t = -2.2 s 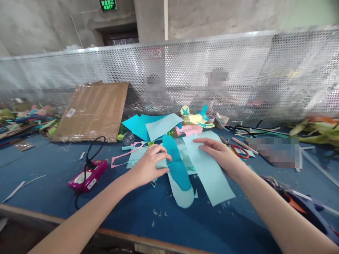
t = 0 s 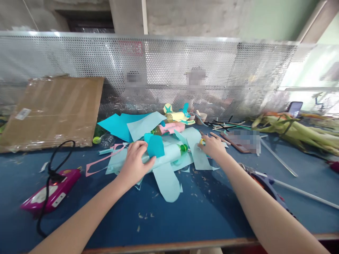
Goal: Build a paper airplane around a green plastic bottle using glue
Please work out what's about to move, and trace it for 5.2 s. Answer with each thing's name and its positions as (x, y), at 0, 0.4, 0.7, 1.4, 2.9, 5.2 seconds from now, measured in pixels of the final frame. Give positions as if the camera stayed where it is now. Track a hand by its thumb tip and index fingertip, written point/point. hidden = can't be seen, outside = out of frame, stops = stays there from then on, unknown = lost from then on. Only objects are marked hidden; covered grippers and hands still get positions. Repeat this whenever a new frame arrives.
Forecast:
teal rounded paper wing: (154, 145) (154, 144) (153, 144) (153, 143) (156, 162) (156, 162)
small pen with yellow end: (201, 143) (197, 146) (194, 149) (189, 154) stops
left hand: (153, 155)/(152, 149) (151, 153)/(148, 145) (150, 152)/(148, 146) (147, 152)/(145, 153) (125, 137)/(125, 135) (120, 124)/(116, 121)
right hand: (200, 144)/(202, 138) (196, 146)/(199, 141) (191, 149)/(196, 145) (202, 139)/(195, 134) (196, 142)/(193, 139) (187, 145)/(183, 142)

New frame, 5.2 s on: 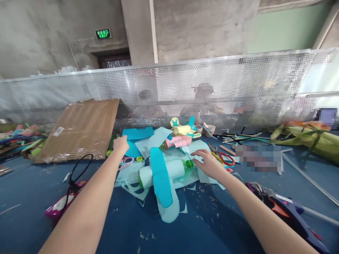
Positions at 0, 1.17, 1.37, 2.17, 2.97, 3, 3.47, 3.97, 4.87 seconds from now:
large teal paper sheet: (132, 140) hidden hidden (178, 166) (232, 248) (231, 244) (221, 229) (218, 224) (196, 215)
teal rounded paper wing: (160, 176) (160, 160) (158, 158) hidden (156, 167) stops
green bottle wrapped in light blue paper: (169, 170) (169, 170) (169, 170) hidden (165, 162) stops
right hand: (194, 159)/(190, 156) (167, 172)/(164, 173) (163, 165)/(168, 168) (209, 151)/(200, 143) (242, 204)/(235, 187) (241, 203)/(235, 185) (228, 189)/(224, 173) unknown

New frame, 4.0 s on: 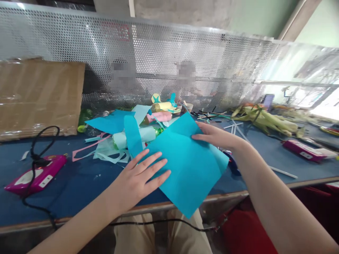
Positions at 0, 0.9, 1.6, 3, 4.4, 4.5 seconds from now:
large teal paper sheet: (185, 162) (172, 166) (172, 162) stops
left hand: (155, 177)/(171, 174) (151, 193)/(152, 193) (153, 178)/(148, 172) (150, 173)/(147, 168) (150, 173)/(152, 171) (148, 174)/(156, 174)

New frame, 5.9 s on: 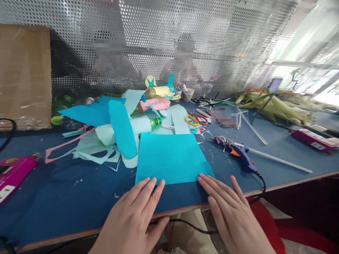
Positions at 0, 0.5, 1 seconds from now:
left hand: (164, 213)/(165, 183) (147, 218)/(147, 189) (146, 189)/(152, 168)
right hand: (208, 202)/(197, 181) (219, 199)/(208, 180) (211, 195)/(205, 176)

